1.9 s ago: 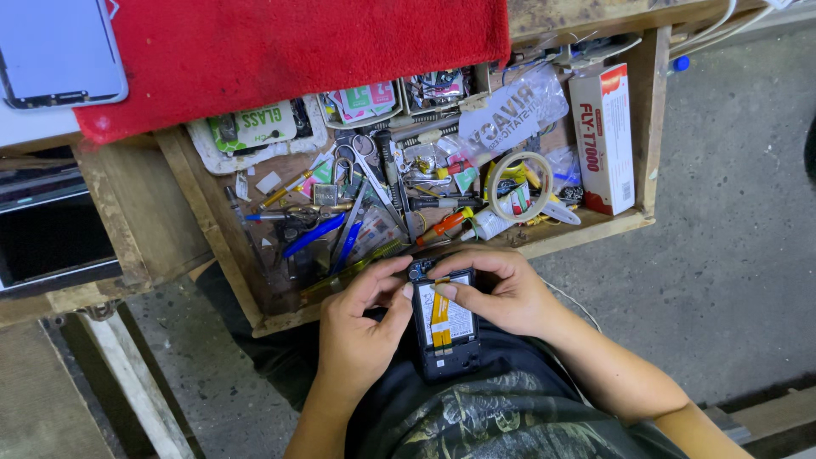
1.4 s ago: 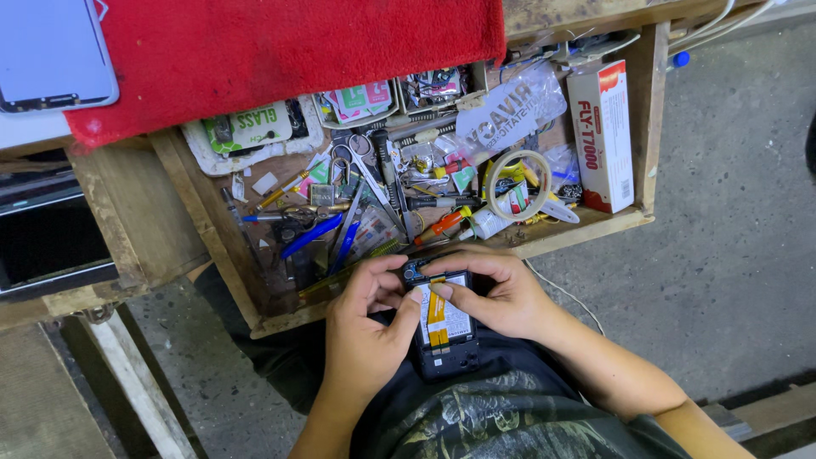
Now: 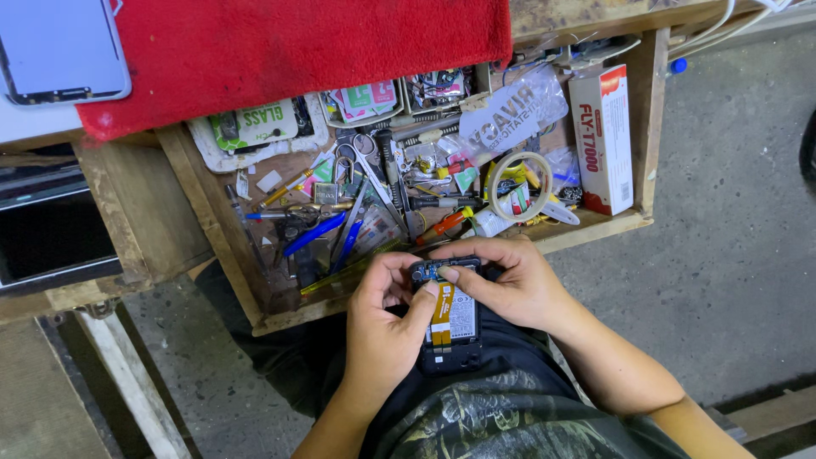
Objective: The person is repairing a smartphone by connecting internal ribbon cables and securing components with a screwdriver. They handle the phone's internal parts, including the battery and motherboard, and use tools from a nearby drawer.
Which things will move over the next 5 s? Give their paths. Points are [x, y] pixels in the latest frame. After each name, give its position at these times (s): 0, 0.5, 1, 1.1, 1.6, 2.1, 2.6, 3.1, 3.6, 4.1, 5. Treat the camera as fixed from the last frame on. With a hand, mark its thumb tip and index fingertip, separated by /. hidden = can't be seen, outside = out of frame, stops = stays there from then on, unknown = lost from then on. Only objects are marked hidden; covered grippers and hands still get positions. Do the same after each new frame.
left hand: [435, 285]/[423, 267] [435, 284]/[427, 270] [438, 282]/[430, 272] [438, 282]/[431, 272] [440, 281]/[433, 275] stops

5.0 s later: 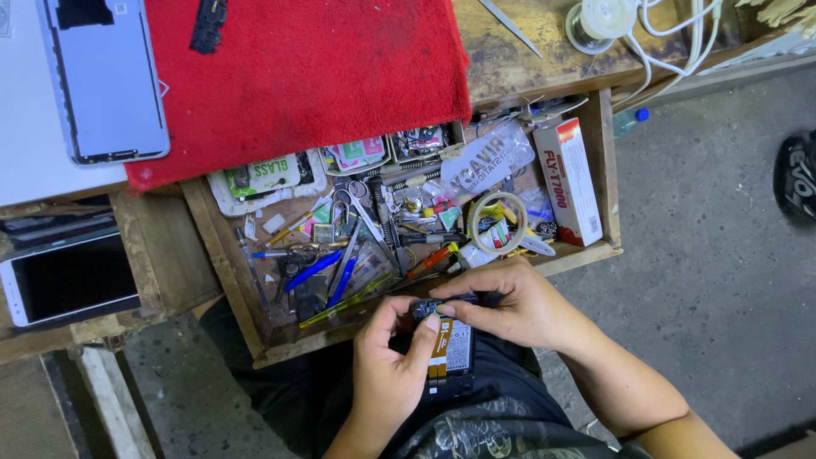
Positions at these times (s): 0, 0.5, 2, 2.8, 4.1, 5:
left hand: [434, 318]/[429, 311] [435, 318]/[429, 312] [432, 319]/[423, 309] [426, 317]/[423, 310] [420, 323]/[403, 298] [404, 333]/[408, 302]
right hand: [452, 311]/[439, 295] [452, 310]/[440, 296] [449, 310]/[438, 294] [451, 313]/[437, 296] [433, 317]/[403, 290] [430, 319]/[401, 279]

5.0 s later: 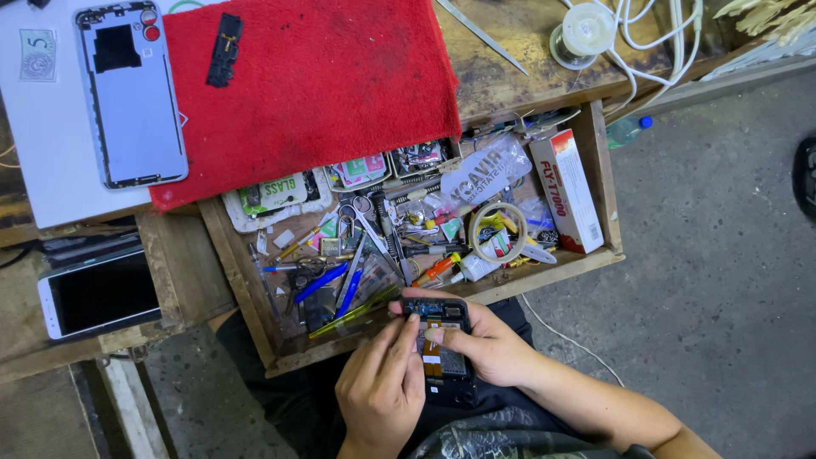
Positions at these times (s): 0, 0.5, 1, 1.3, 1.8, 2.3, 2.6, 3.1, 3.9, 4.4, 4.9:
small black plastic phone cover plate: [224, 51] [224, 51] [224, 51] [224, 51] [216, 48] [306, 164] [386, 270] [391, 299] [421, 312] stops
left hand: [410, 344]/[413, 315] [419, 346]/[415, 312] [407, 345]/[413, 314] [297, 242]/[282, 242] [223, 64]/[202, 62] [303, 184]/[298, 168] [370, 291]/[370, 264] [381, 313]/[374, 295] [409, 331]/[398, 318] [403, 325]/[390, 306] [398, 320]/[394, 308]
right hand: [434, 330]/[408, 293] [430, 337]/[407, 291] [436, 336]/[405, 296] [435, 336]/[400, 298] [436, 344]/[397, 305] [437, 343]/[397, 304] [435, 341]/[396, 304] [436, 341]/[400, 305] [438, 342]/[401, 310] [441, 304]/[409, 303] [445, 304]/[401, 297]

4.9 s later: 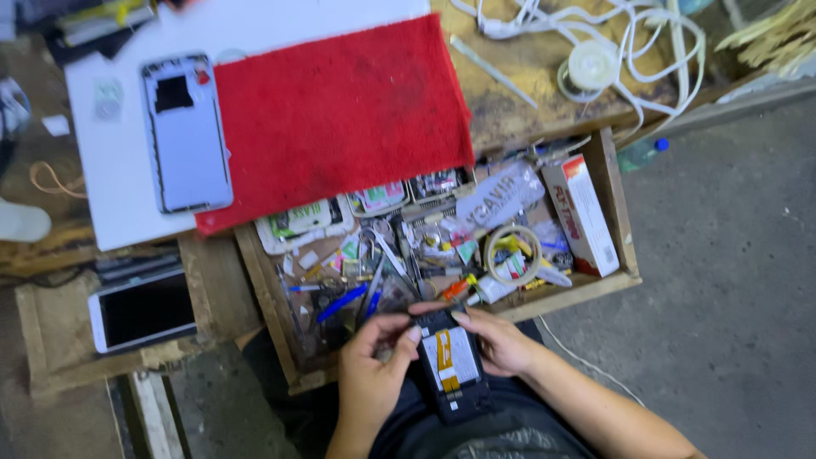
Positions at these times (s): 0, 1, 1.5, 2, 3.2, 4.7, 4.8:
left hand: [413, 328]/[409, 317] [416, 335]/[424, 329] [422, 335]/[427, 329] [424, 326]/[427, 325] [420, 328]/[429, 327] [429, 348]/[418, 332] [430, 349]/[420, 336]
right hand: [456, 313]/[415, 307] [467, 302]/[419, 316] [464, 302]/[419, 315] [466, 300]/[420, 310] [466, 292]/[418, 310] [470, 308]/[423, 324] [470, 308]/[424, 323]

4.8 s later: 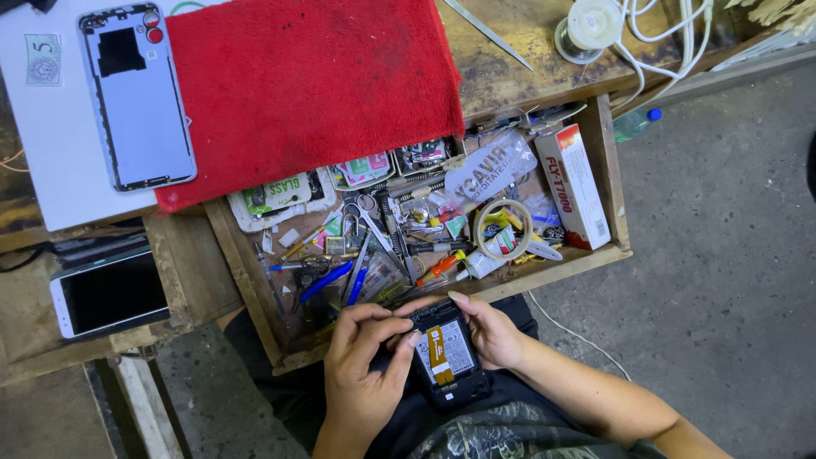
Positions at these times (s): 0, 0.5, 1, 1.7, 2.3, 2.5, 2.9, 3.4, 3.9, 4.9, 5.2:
opened black smartphone with exposed battery: [446, 354] [445, 353] [446, 353] [444, 359] [448, 359] [447, 360] [444, 364] [442, 373] [436, 375] [452, 368] [454, 367]
small black plastic phone cover plate: [431, 315] [429, 311] [432, 312] [431, 322] [437, 326] [436, 325] [435, 338] [435, 350] [428, 353] [444, 335] [449, 335]
left hand: [414, 336]/[403, 323] [411, 328]/[393, 317] [406, 330]/[405, 323] [405, 332]/[398, 335] [412, 341]/[402, 339] [414, 339]/[409, 334] [429, 344]/[427, 336] [436, 350]/[428, 340] [427, 359]/[396, 314] [441, 374]/[421, 348] [465, 386]/[455, 354]
right hand: [455, 293]/[407, 308] [459, 291]/[412, 306] [460, 288]/[415, 306] [455, 313]/[414, 315] [455, 326]/[411, 314] [456, 324]/[413, 309] [452, 342]/[412, 320] [456, 360]/[410, 327] [445, 364]/[404, 326] [466, 344]/[418, 322] [499, 312]/[422, 326]

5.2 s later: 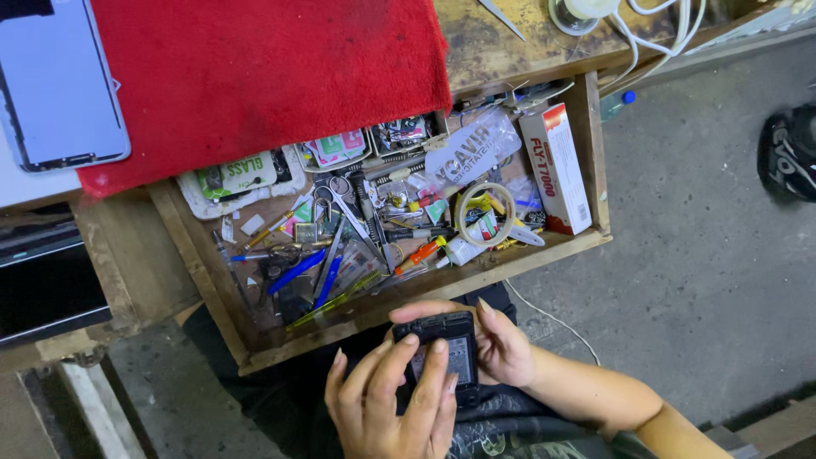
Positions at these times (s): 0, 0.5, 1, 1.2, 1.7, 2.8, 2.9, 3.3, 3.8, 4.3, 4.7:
opened black smartphone with exposed battery: [437, 360] [434, 364] [431, 365] [429, 371] [426, 367] [425, 365] stops
small black plastic phone cover plate: [432, 326] [430, 336] [424, 337] [410, 337] [398, 355] [409, 379] [404, 382] [368, 369] [374, 376] [370, 372] [372, 358]
left hand: [450, 379]/[439, 347] [464, 387]/[454, 349] [455, 384]/[450, 341] [428, 359]/[410, 325] [407, 373]/[404, 360] [402, 387]/[393, 392] [397, 389]/[386, 393] [368, 384]/[353, 378] [367, 399]/[352, 381] [354, 394]/[349, 365] [357, 383]/[347, 360]
right hand: [485, 300]/[402, 315] [473, 318]/[404, 307] [464, 319]/[395, 313] [441, 303]/[367, 314] [438, 295]/[372, 320] [437, 292]/[370, 330] [436, 292]/[368, 336] [433, 290]/[368, 338] [436, 287]/[371, 333] [430, 296]/[375, 332] [432, 294]/[378, 331]

